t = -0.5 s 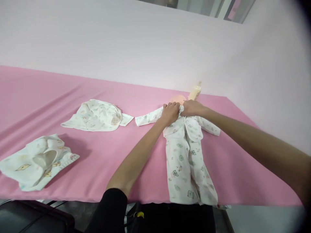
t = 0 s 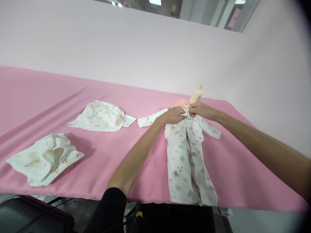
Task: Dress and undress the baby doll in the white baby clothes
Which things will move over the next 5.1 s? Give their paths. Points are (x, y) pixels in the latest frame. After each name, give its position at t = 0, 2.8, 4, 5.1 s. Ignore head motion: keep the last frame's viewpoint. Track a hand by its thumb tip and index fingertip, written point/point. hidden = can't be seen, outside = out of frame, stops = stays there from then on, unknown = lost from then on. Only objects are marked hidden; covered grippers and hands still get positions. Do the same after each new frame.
white printed baby shirt: (184, 128) (184, 132) (202, 125) (159, 122)
left hand: (186, 117)/(182, 120) (183, 125)/(182, 126) (163, 114)/(159, 113) (156, 108)/(154, 111)
right hand: (189, 113)/(191, 115) (186, 124)/(193, 126) (221, 124)/(224, 125) (168, 119)/(163, 114)

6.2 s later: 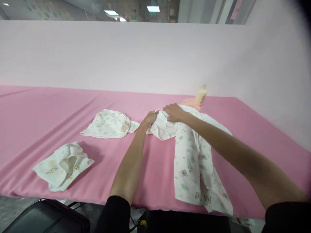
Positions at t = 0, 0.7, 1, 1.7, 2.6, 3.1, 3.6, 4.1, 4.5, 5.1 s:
white printed baby shirt: (163, 127) (164, 128) (164, 127) (165, 131) (213, 127) (210, 129) (214, 128) (216, 125) (215, 128) (217, 130)
left hand: (159, 111)/(160, 115) (156, 116)/(154, 120) (157, 117)/(154, 121) (163, 117)/(164, 119) (177, 123)/(179, 123) (176, 119)/(175, 122) (204, 121)/(204, 121) (203, 122)/(203, 120) (206, 122)/(205, 120) (206, 124)/(211, 122)
right hand: (167, 117)/(165, 112) (170, 113)/(166, 110) (170, 110)/(167, 106) (163, 111)/(162, 105) (220, 121)/(223, 121) (224, 132)/(223, 130) (231, 134)/(226, 132) (243, 129)/(239, 128) (236, 132)/(235, 131) (230, 130)/(231, 130)

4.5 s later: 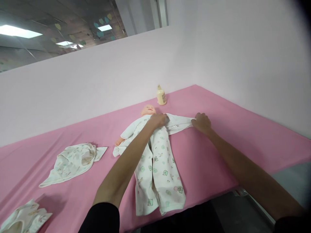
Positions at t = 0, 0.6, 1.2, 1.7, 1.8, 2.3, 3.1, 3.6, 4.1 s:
white printed baby shirt: (176, 124) (179, 125) (179, 126) (179, 128) (180, 129) (182, 127) (184, 127) (188, 125) (187, 129)
left hand: (164, 123)/(166, 120) (167, 123)/(172, 119) (167, 122)/(170, 118) (175, 123)/(177, 120) (175, 121)/(176, 119) (175, 120)/(175, 118) (182, 118)/(179, 118) (180, 120)/(179, 118) (182, 120)/(178, 116)
right hand: (194, 120)/(195, 119) (188, 120)/(190, 121) (191, 119)/(193, 117) (183, 119)/(184, 121) (185, 117)/(186, 120) (194, 116)/(193, 120) (192, 114)/(193, 119) (197, 113)/(200, 118) (193, 118)/(195, 123)

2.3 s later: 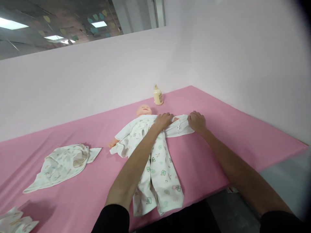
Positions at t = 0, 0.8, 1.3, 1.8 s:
left hand: (171, 120)/(172, 118) (179, 118)/(176, 118) stops
right hand: (190, 116)/(189, 120) (188, 115)/(189, 119) (193, 113)/(196, 118) (189, 118)/(191, 123)

